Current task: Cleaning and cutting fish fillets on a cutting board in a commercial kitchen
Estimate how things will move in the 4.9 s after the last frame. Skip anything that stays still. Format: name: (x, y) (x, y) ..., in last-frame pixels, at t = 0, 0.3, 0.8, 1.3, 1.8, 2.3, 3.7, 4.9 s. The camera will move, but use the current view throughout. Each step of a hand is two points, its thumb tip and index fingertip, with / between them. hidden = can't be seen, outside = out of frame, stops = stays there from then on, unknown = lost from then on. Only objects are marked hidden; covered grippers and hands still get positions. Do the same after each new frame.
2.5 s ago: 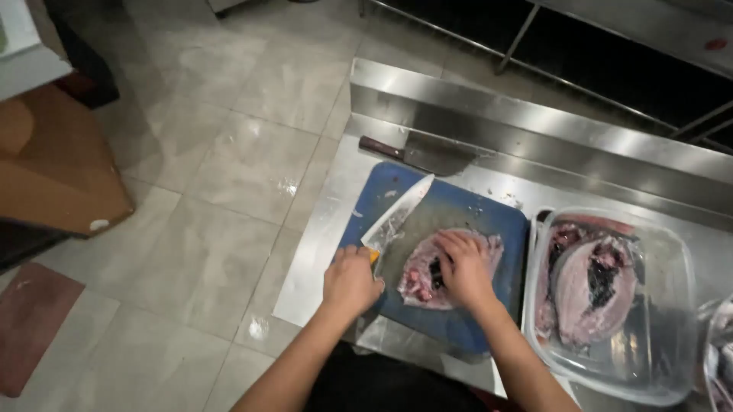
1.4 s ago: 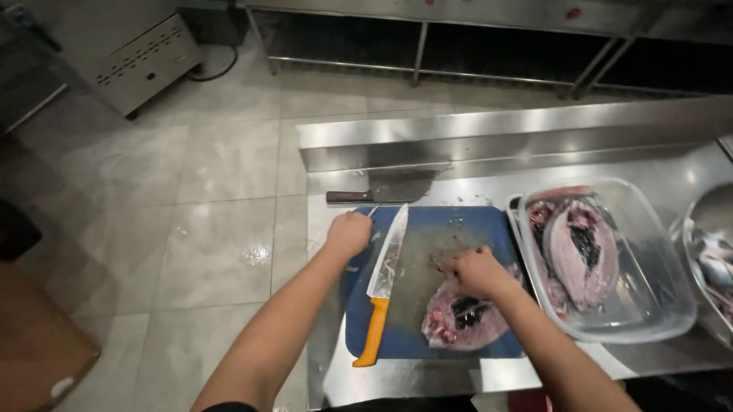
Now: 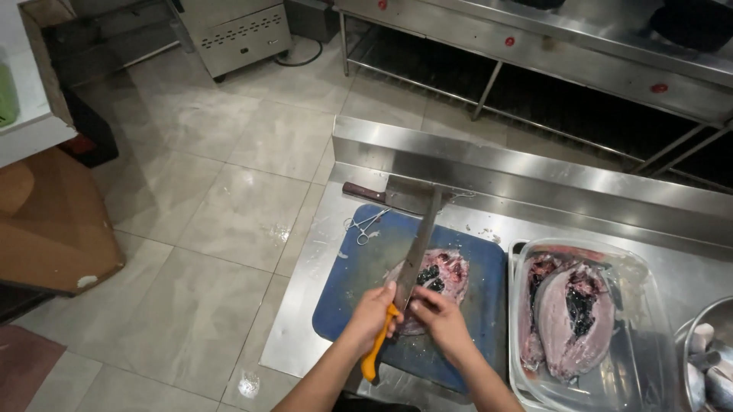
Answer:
orange-handled knife: (405, 284) (413, 290) (419, 295) (420, 316) (376, 324) (453, 286) (344, 314) (368, 317)
butterflied fish: (428, 286) (424, 280) (423, 283) (418, 283) (421, 291) (422, 280) (418, 296) (413, 295)
left hand: (394, 283)/(404, 301) (397, 284)/(401, 314) (397, 292)/(392, 324) (391, 318)/(385, 352) (345, 324)/(341, 346) (410, 327)/(427, 303) (300, 359)/(313, 330) (337, 357)/(337, 335)
right hand: (412, 304)/(409, 289) (409, 298)/(410, 289) (404, 294)/(416, 287) (421, 277)/(437, 259) (458, 264)/(478, 252) (415, 301)/(423, 296) (434, 257)/(437, 250) (413, 270)/(446, 241)

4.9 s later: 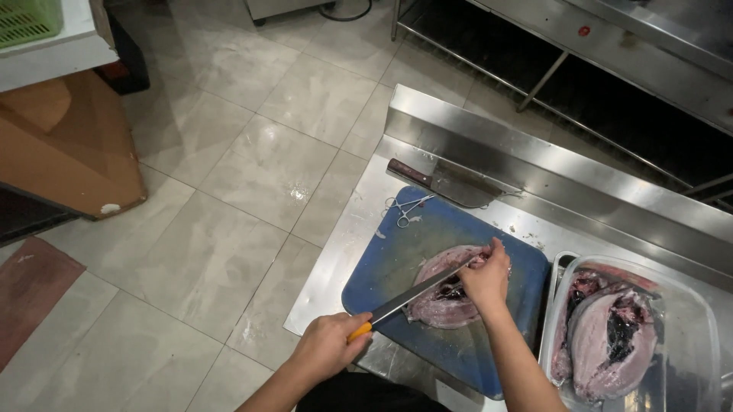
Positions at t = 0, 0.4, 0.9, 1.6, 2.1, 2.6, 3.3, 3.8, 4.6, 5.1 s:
orange-handled knife: (401, 301) (381, 280) (390, 272) (467, 274) (471, 268) (510, 245) (456, 282) (489, 269) (438, 296) (451, 294)
butterflied fish: (449, 287) (449, 286) (459, 286) (459, 282) (461, 280) (463, 282) (463, 280) (465, 270) (461, 281) (461, 281)
left hand: (369, 336)/(370, 314) (366, 306)/(364, 294) (366, 301)/(356, 306) (429, 304)/(443, 290) (441, 290)/(448, 277) (493, 263)/(482, 256) (413, 304)/(425, 299) (459, 290)/(460, 288) (388, 319)/(399, 314) (419, 318)/(416, 316)
right hand: (457, 264)/(496, 239) (451, 264)/(483, 239) (482, 307)/(517, 296) (498, 267)/(524, 264) (499, 265)/(513, 263) (504, 274)/(514, 277) (490, 279)/(502, 271) (485, 301)/(485, 288) (480, 300)/(526, 283) (452, 302)/(475, 302)

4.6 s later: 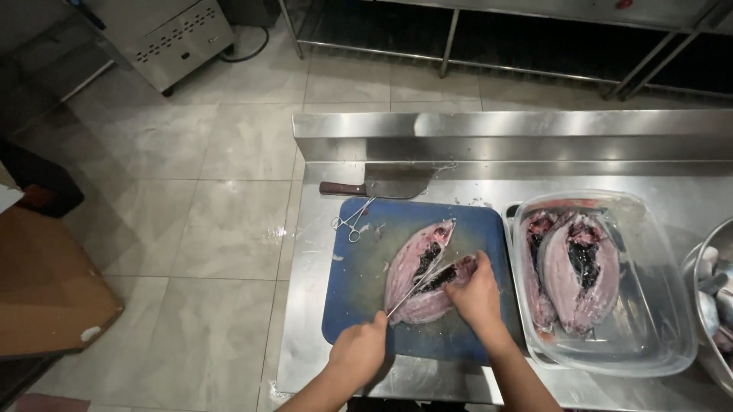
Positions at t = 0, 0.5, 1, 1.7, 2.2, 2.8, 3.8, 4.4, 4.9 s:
orange-handled knife: (407, 298) (419, 290) (401, 302) (403, 288) (400, 309) (401, 318) (402, 305) (404, 300) (396, 324)
butterflied fish: (421, 275) (427, 271) (425, 273) (424, 273) (424, 272) (423, 271) (410, 283) (412, 279) (410, 290)
left hand: (368, 340)/(376, 331) (397, 326)/(394, 325) (369, 347)/(369, 340) (376, 317)/(380, 316) (369, 345)/(376, 337) (375, 356)/(378, 351) (375, 344)/(380, 338) (375, 347)/(382, 331) (376, 371)/(375, 365)
right hand: (444, 285)/(480, 252) (424, 296)/(446, 286) (420, 296)/(449, 310) (427, 298)/(444, 307) (426, 298)/(454, 316) (411, 315)/(426, 312) (401, 323)/(422, 327) (430, 304)/(440, 296) (432, 312)/(445, 311)

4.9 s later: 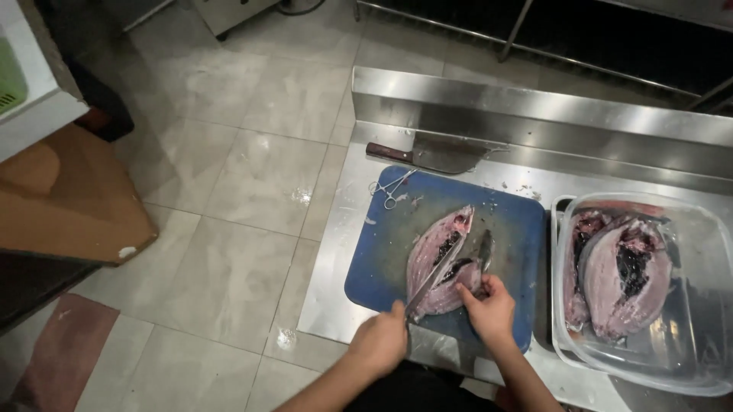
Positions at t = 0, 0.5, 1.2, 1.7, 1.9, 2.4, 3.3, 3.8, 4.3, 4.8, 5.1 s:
orange-handled knife: (424, 288) (428, 294) (405, 309) (411, 306) (415, 303) (430, 293) (442, 286) (441, 256) (408, 242) (405, 247) (409, 250)
butterflied fish: (441, 261) (446, 260) (435, 253) (435, 253) (435, 253) (442, 260) (444, 256) (440, 239) (406, 227) stops
half fish fillet: hidden hidden hidden hidden hidden hidden hidden (509, 300) (501, 241) (469, 257) (466, 254)
left hand: (398, 328)/(396, 323) (388, 337)/(395, 323) (394, 327)/(396, 321) (391, 334)/(397, 319) (392, 328)/(393, 314) (396, 329)/(402, 316) (419, 293)/(414, 320) (419, 285)/(416, 275) (389, 274)/(383, 267) (394, 281)/(387, 286) (395, 285)/(389, 278)
right hand: (460, 286)/(473, 288) (473, 296)/(482, 302) (385, 268)/(383, 234) (426, 242)/(423, 224) (431, 243)/(438, 214) (462, 284)/(484, 296) (451, 297)/(467, 287) (504, 297)/(521, 283) (518, 247)/(510, 234) (502, 282)/(506, 270) (490, 279)/(487, 272)

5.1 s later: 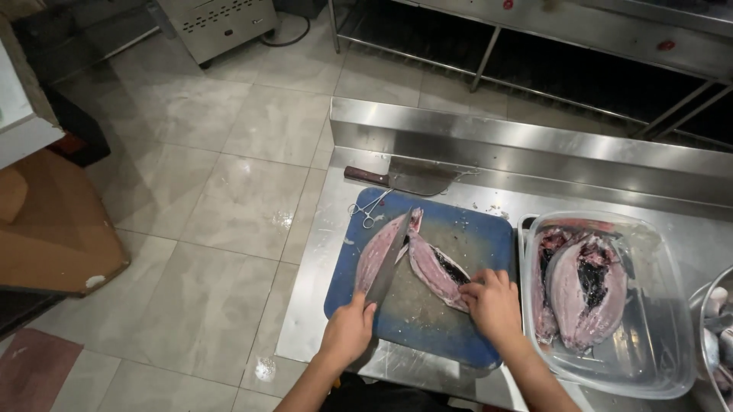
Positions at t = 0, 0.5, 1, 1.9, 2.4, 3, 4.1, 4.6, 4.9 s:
orange-handled knife: (385, 269) (398, 276) (398, 276) (374, 273) (397, 273) (432, 285) (427, 287) (445, 271) (433, 288)
half fish fillet: (440, 272) (452, 281) (452, 281) (425, 256) (433, 280) (427, 274) stops
left hand: (372, 304)/(366, 297) (385, 310)/(375, 316) (386, 308)/(375, 314) (374, 295)/(368, 300) (393, 303)/(388, 296) (401, 326)/(408, 310) (396, 322)/(402, 315) (421, 309)/(423, 296) (411, 326)/(416, 310)
right hand: (464, 295)/(461, 289) (493, 292)/(489, 293) (517, 386)/(514, 372) (425, 253)/(429, 257) (465, 297)/(470, 297) (453, 291)/(457, 279) (452, 285)/(460, 288) stops

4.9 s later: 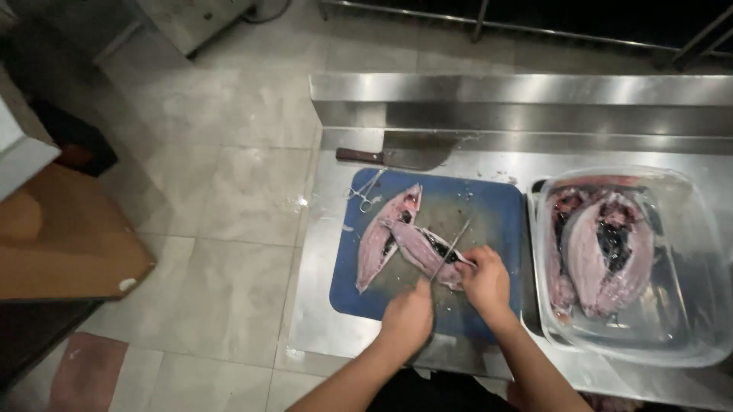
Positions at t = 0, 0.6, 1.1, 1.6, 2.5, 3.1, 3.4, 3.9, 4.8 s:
orange-handled knife: (440, 265) (407, 313) (393, 273) (385, 262) (376, 285) (433, 239) (392, 269) (367, 293) (384, 272)
left hand: (421, 306)/(424, 290) (367, 364)/(370, 355) (364, 319)/(373, 300) (354, 311)/(366, 292) (350, 297)/(366, 302) (410, 263)/(410, 263) (367, 294)/(376, 281) (309, 329)/(322, 322) (355, 282)/(354, 281)
right hand: (460, 265)/(464, 261) (483, 279)/(494, 266) (437, 255)/(436, 249) (425, 249)/(429, 240) (438, 257)/(440, 240) (440, 254)/(447, 241) (441, 253)/(449, 243) (449, 268)/(451, 267) (449, 268)/(456, 265)

